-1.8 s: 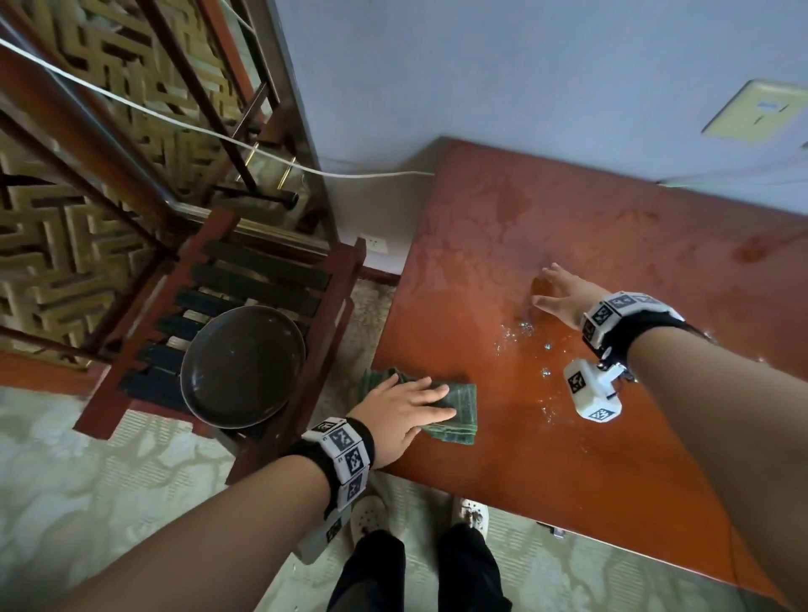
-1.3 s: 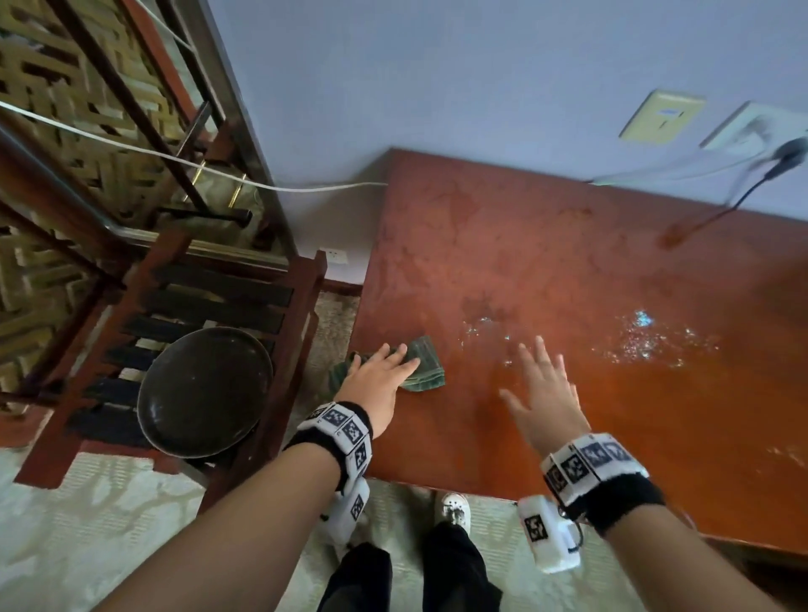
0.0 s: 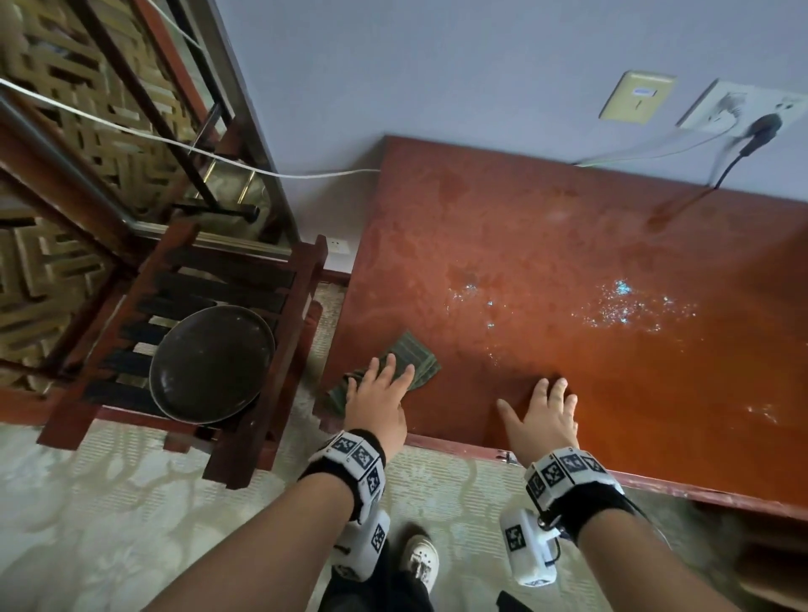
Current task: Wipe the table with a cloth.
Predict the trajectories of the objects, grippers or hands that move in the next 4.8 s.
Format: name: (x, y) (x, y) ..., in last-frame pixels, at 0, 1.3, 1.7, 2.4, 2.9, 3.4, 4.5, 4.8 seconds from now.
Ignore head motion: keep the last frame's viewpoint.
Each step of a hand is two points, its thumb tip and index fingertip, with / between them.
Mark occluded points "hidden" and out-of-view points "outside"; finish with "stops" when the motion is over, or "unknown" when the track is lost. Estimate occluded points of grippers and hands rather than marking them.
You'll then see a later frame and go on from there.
green folded cloth: (390, 370) (421, 358) (425, 346) (444, 200) (477, 163) (476, 192) (487, 175) (503, 177)
left hand: (391, 395)/(410, 355) (371, 357)/(386, 322) (356, 319)/(365, 287) (403, 217)/(402, 190) (425, 197)/(429, 176) stops
right hand: (501, 399)/(547, 378) (422, 402)/(417, 356) (389, 387)/(392, 336) (423, 220)/(422, 199) (481, 173)/(469, 153) (502, 199)/(467, 178) (488, 193)/(490, 182) (494, 191)/(496, 167)

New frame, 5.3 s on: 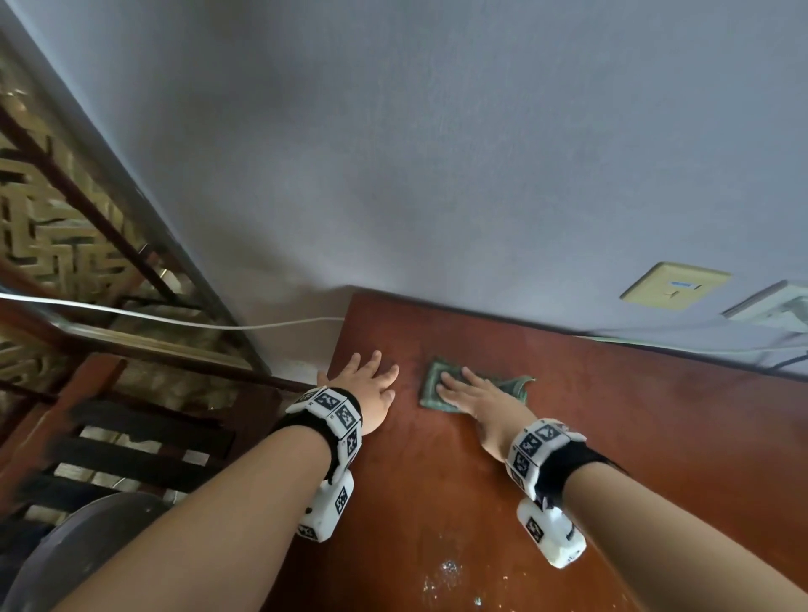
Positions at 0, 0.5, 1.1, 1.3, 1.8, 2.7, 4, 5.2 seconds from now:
green folded cloth: (462, 390) (516, 379) (444, 503) (440, 510) (465, 456) (467, 524) outside outside
left hand: (387, 389)/(396, 365) (395, 436)/(402, 398) (392, 484)/(396, 434) (384, 505)/(390, 456) (378, 527)/(384, 471) (362, 564)/(372, 505) outside/(355, 586) outside/(335, 582)
right hand: (489, 419)/(436, 377) (503, 402)/(507, 361) (473, 547)/(408, 511) (487, 538)/(422, 502) (436, 498)/(431, 444) (494, 533)/(452, 527) outside outside

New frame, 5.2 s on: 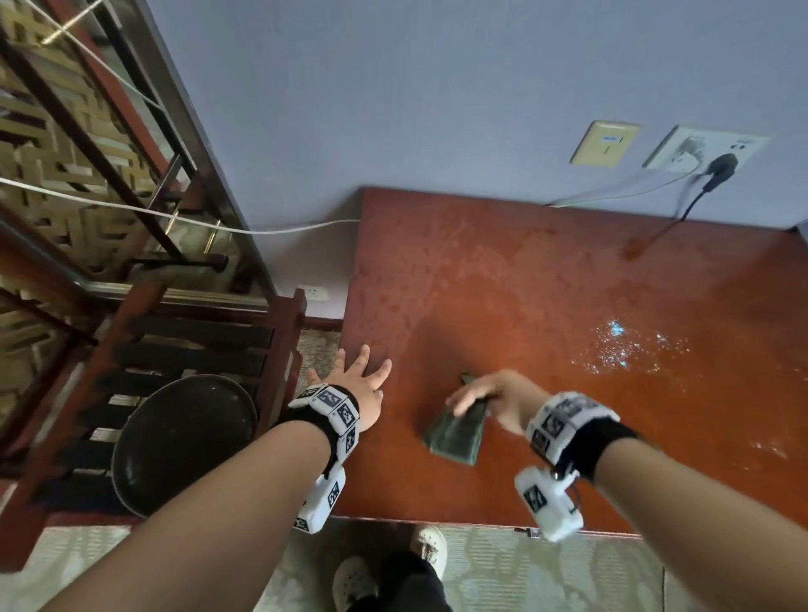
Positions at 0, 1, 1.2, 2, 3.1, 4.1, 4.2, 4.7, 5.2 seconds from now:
green folded cloth: (460, 428) (471, 483) (507, 473) (517, 482) (537, 234) (526, 230) (539, 208) (510, 234) (492, 324)
left hand: (375, 390)/(388, 361) (420, 423)/(424, 385) (430, 431)/(434, 394) (457, 440)/(455, 401) (460, 275)/(461, 256) (463, 269)/(468, 252) (463, 273)/(468, 256) (459, 275)/(463, 252) (459, 277)/(459, 255)
right hand: (482, 409)/(453, 410) (480, 516)/(446, 506) (539, 488)/(488, 478) (529, 520)/(494, 499) (512, 245)/(520, 231) (554, 234)/(528, 225) (560, 224)/(538, 208) (509, 257)/(492, 232) (513, 334)/(479, 324)

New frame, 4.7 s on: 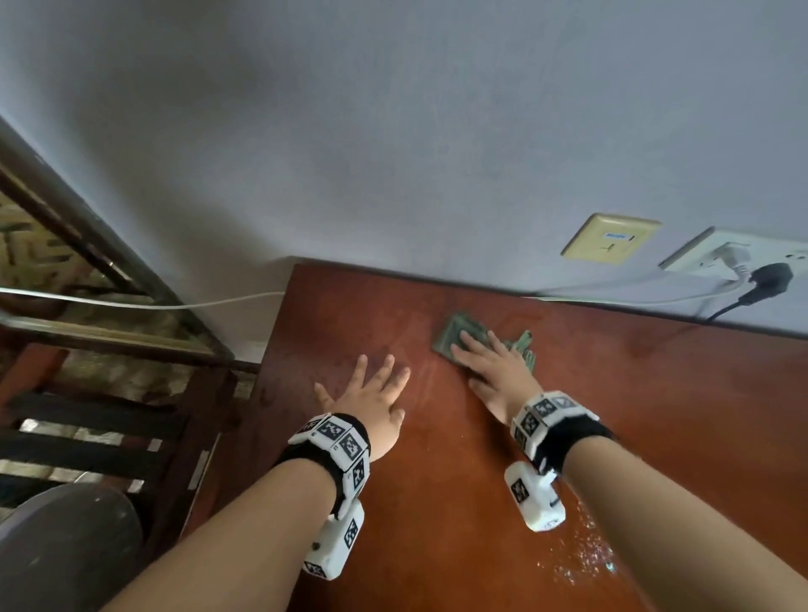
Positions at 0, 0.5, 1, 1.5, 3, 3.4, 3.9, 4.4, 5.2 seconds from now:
green folded cloth: (475, 344) (429, 505) (498, 376) outside outside outside outside outside (478, 579)
left hand: (398, 407)/(410, 368) (393, 419)/(399, 380) (383, 459)/(383, 413) (377, 534)/(379, 481) outside/(365, 581) outside/(356, 601) outside outside (431, 565)/(439, 509)
right hand: (471, 377)/(452, 339) (457, 520)/(408, 508) (472, 421)/(471, 367) outside outside outside outside outside (469, 611)/(434, 562)

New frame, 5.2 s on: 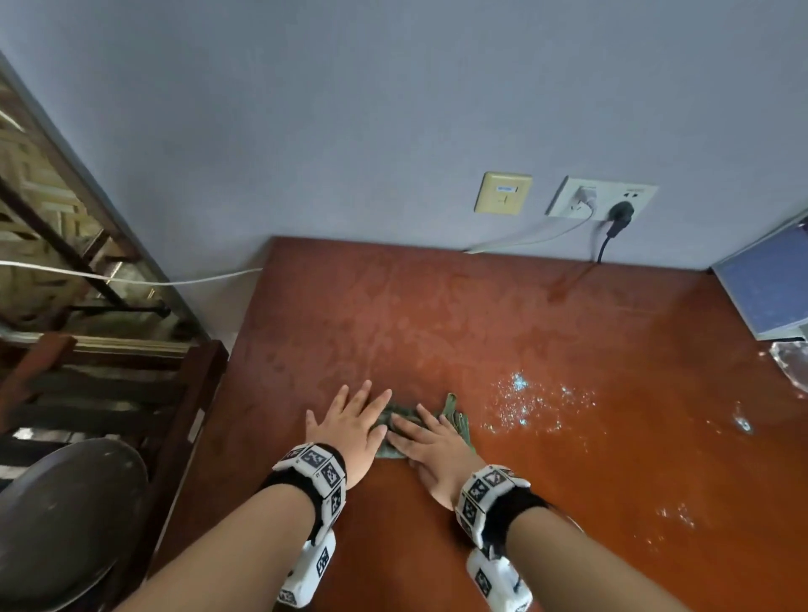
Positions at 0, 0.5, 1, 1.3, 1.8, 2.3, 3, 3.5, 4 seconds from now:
green folded cloth: (420, 432) (450, 304) (495, 265) (465, 303) (514, 267) (472, 299) (508, 283) (477, 323) (486, 357)
left hand: (383, 420)/(389, 386) (416, 332)/(417, 308) (429, 322)/(435, 294) (426, 329)/(431, 297) (425, 328)/(431, 296) (426, 328)/(423, 289) (438, 365)/(419, 319) (435, 367)/(421, 323) (442, 386)/(433, 345)
right hand: (415, 454)/(387, 423) (468, 328)/(436, 296) (494, 281)/(481, 257) (483, 313)/(448, 296) (520, 283)/(508, 258) (469, 319)/(449, 295) (502, 294)/(502, 271) (476, 342)/(450, 317) (512, 366)/(473, 341)

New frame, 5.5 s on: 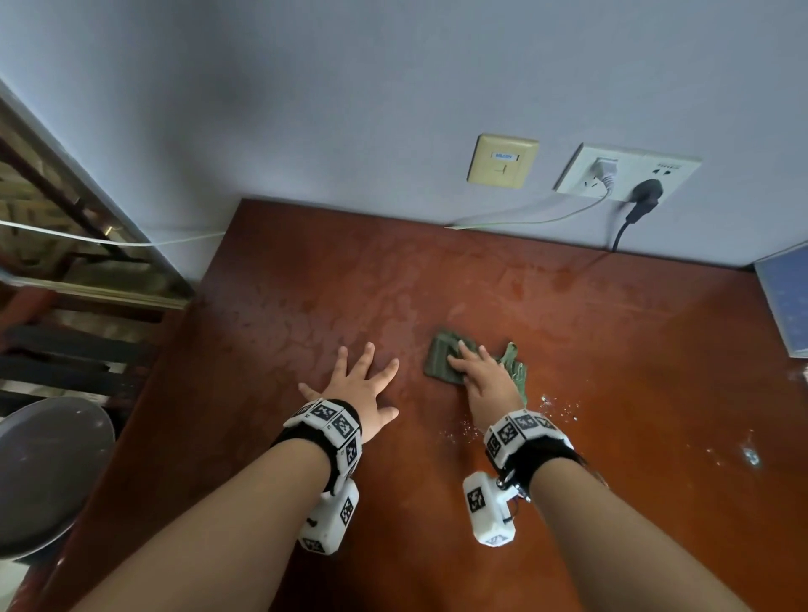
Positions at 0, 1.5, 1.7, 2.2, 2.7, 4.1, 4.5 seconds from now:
green folded cloth: (467, 363) (439, 501) (481, 423) (409, 544) (400, 509) (456, 576) (459, 474)
left hand: (396, 412)/(398, 362) (361, 522)/(384, 452) (347, 522)/(369, 454) (341, 524)/(360, 464) (300, 533)/(323, 474) (406, 519)/(413, 472) (421, 464)/(425, 423)
right hand: (466, 374)/(446, 354) (464, 499)/(432, 474) (468, 448)/(472, 402) (417, 569)/(378, 532) (407, 533)/(377, 485) outside/(428, 553) (506, 480)/(460, 451)

